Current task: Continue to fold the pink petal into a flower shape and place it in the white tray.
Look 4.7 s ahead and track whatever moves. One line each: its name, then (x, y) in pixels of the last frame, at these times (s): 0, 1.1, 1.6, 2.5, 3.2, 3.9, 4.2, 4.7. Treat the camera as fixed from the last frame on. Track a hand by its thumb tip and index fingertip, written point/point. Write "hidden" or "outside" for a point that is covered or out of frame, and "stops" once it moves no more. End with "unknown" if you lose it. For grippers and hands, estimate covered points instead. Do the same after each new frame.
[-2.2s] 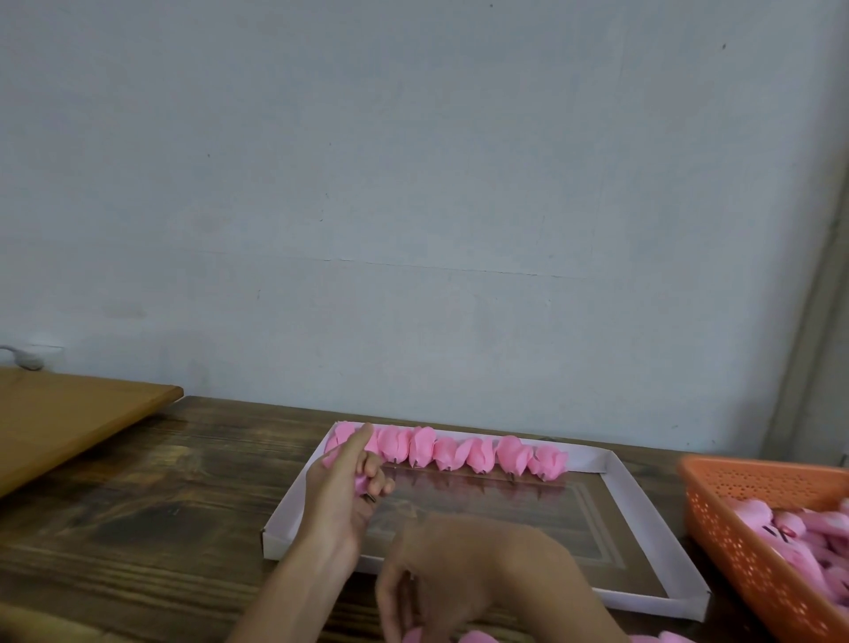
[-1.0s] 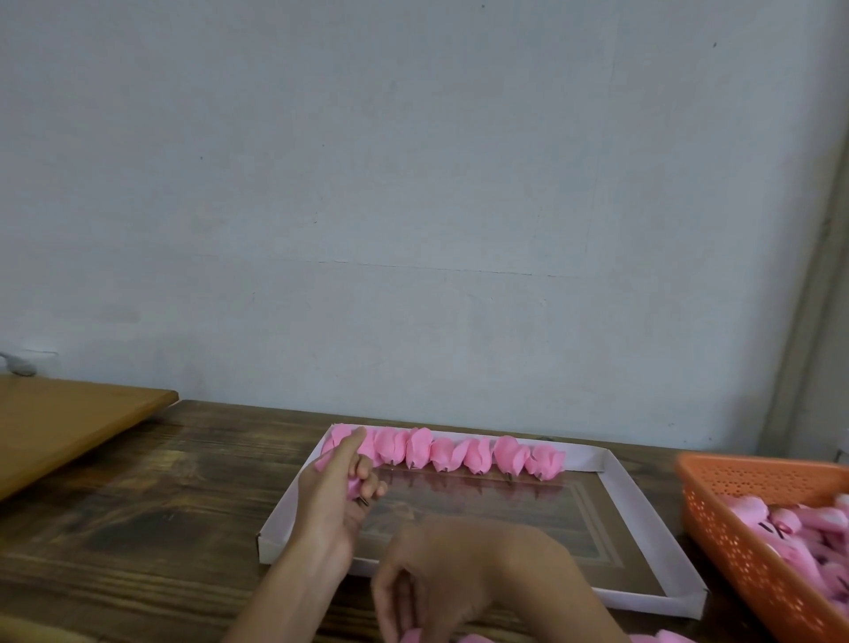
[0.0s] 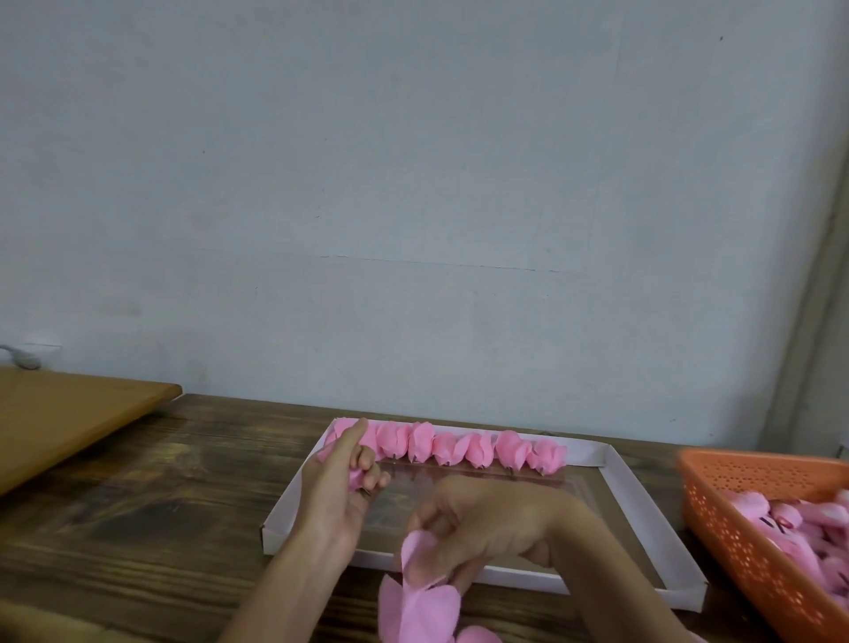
pink rosebud: (349, 471) (340, 456) (357, 456) (365, 458) (369, 449) (411, 426) (399, 434) (412, 430)
pink five-lobed petal sheet: (419, 599) (418, 495) (411, 493) (400, 488) (394, 506) (401, 463) (393, 475) (397, 467)
left hand: (370, 425)/(361, 449) (372, 423)/(382, 443) (365, 406)/(397, 443) (400, 416)/(412, 434) (392, 416)/(395, 411) (390, 432)/(398, 428) (385, 426)/(389, 422) (386, 426)/(390, 410)
right hand: (410, 574)/(401, 567) (409, 465)/(418, 462) (408, 470)/(408, 479) (397, 462)/(387, 479) (392, 462)/(377, 480) (404, 441)/(392, 425) (393, 449)/(390, 435) (398, 442)/(402, 431)

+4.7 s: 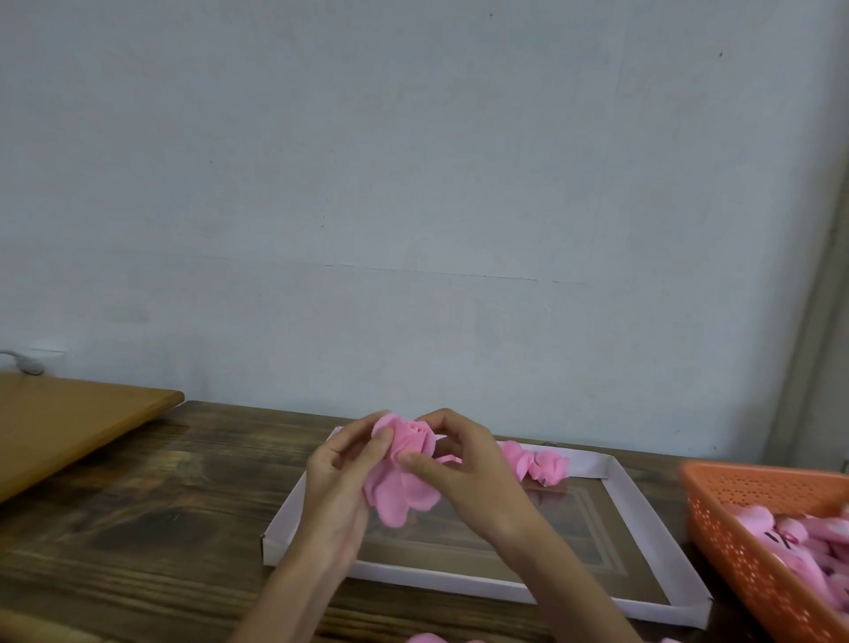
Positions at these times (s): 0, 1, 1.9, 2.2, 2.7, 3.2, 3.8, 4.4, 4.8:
pink rosebud: (414, 440) (414, 443) (422, 440) (440, 425) (418, 445) (398, 463) (394, 465) (364, 482) (366, 475)
pink five-lobed petal sheet: (399, 477) (405, 477) (410, 480) (424, 463) (409, 480) (390, 497) (398, 507) (376, 516) (371, 503)
left hand: (389, 436)/(393, 420) (396, 436)/(392, 422) (393, 430)/(400, 421) (406, 456)/(403, 438) (392, 426)/(401, 428) (374, 443)/(385, 455) (372, 413)/(421, 441) (346, 441)/(393, 461) (335, 429)/(394, 450)
right hand: (400, 453)/(404, 441) (401, 460)/(416, 434) (406, 446)/(411, 428) (432, 430)/(435, 416) (405, 450)/(409, 436) (385, 466)/(392, 452) (386, 474)/(410, 455) (374, 548)/(367, 528) (370, 508)/(368, 505)

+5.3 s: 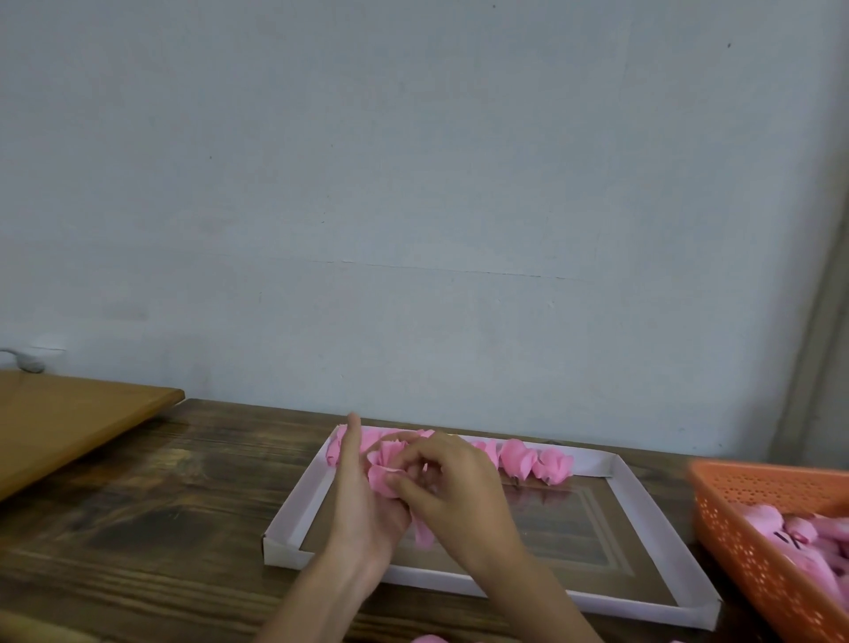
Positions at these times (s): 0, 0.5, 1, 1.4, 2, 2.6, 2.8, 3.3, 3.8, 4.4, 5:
pink rosebud: (386, 467) (381, 469) (363, 462) (367, 462) (366, 457) (372, 462) (376, 462) (381, 449) (407, 469) (430, 485) (427, 480)
pink five-lobed petal sheet: (390, 484) (395, 495) (375, 476) (371, 470) (368, 464) (375, 466) (377, 464) (381, 452) (407, 470) (430, 486) (427, 481)
left hand: (355, 414)/(421, 439) (385, 421)/(399, 449) (341, 418)/(372, 425) (351, 416)/(383, 430) (351, 412)/(385, 431) (376, 410)/(399, 436) (371, 414)/(400, 438) (429, 471)/(418, 422) (448, 497)/(441, 448) (451, 507)/(461, 465) (440, 502)/(458, 453)
right hand: (380, 475)/(397, 479) (382, 468)/(410, 463) (389, 486)/(399, 487) (378, 472)/(379, 469) (371, 479)/(369, 476) (385, 458)/(379, 460) (401, 457)/(380, 454) (400, 477)/(401, 472) (448, 495)/(426, 439) (449, 503)/(424, 470) (448, 495)/(410, 456)

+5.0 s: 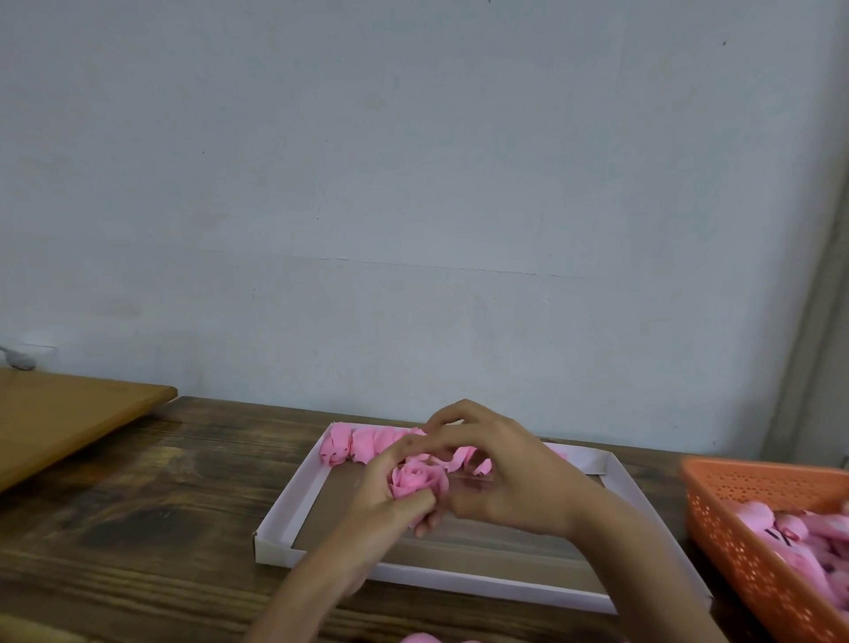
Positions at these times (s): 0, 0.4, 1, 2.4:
pink rosebud: (419, 477) (388, 461) (363, 472) (350, 451)
pink five-lobed petal sheet: (419, 479) (390, 465) (365, 480) (350, 452)
left hand: (432, 500)/(451, 451) (433, 443)/(415, 442) (389, 418)/(376, 450) (391, 443)/(379, 443)
right hand: (439, 493)/(402, 453) (412, 478)/(421, 420) (371, 465)/(365, 499) (391, 468)/(359, 448)

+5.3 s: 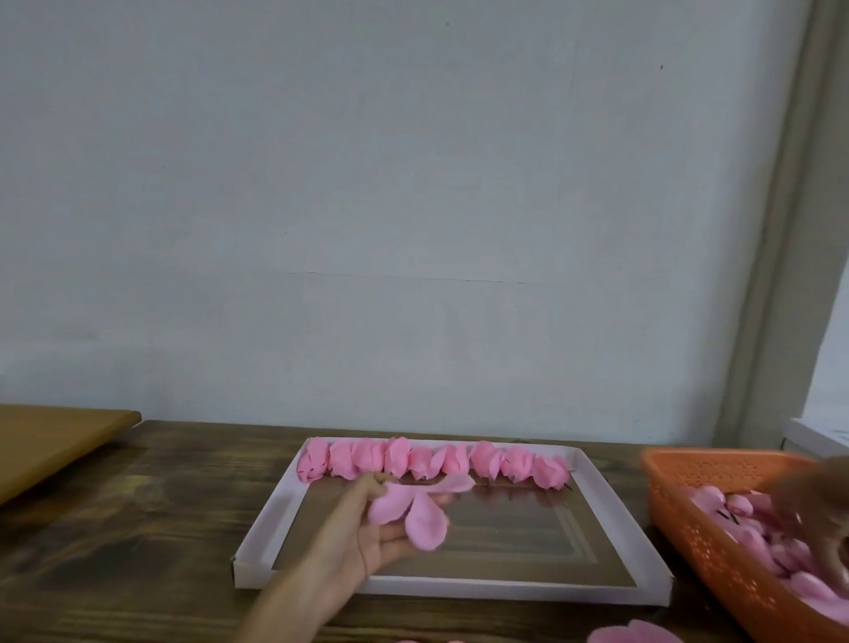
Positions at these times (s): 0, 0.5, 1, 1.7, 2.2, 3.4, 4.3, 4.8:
pink five-lobed petal sheet: hidden (394, 484) (389, 485) (392, 477) (403, 473) (410, 481) (415, 492) (390, 530)
small pink bud core: hidden (594, 367) (410, 446) (429, 438) (429, 442) (429, 444) (417, 460) (398, 476)

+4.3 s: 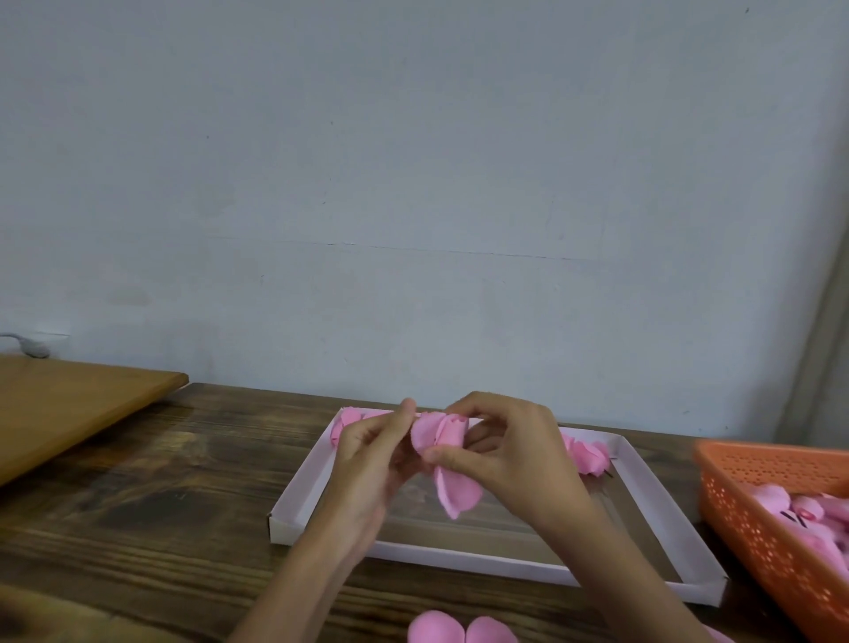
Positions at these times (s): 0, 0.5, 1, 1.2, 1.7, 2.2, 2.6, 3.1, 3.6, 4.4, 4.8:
pink five-lobed petal sheet: (448, 464) (421, 500) (424, 507) (421, 508) (412, 499) (409, 479) (407, 483) (405, 481) (421, 461) (432, 468) (437, 471)
small pink bud core: (451, 432) (430, 447) (417, 469) (410, 477) (397, 481) (401, 462) (396, 465) (398, 468) (413, 452) (421, 452) (431, 459)
left hand: (412, 399)/(434, 416) (429, 451)/(421, 419) (387, 426)/(429, 448) (387, 432)/(420, 455) (365, 430)/(417, 444) (335, 415)/(420, 422) (348, 424)/(422, 429) (345, 427)/(416, 438) (374, 413)/(434, 429) (479, 466)/(453, 431) (482, 473)/(453, 434)
right hand: (423, 458)/(441, 429) (399, 485)/(439, 435) (406, 488)/(412, 472) (393, 484)/(388, 471) (409, 524)/(411, 524) (417, 499)/(417, 497) (400, 508)/(398, 499) (400, 500)/(420, 491) (421, 483)/(440, 479) (459, 482)/(447, 444) (466, 458)/(416, 443)

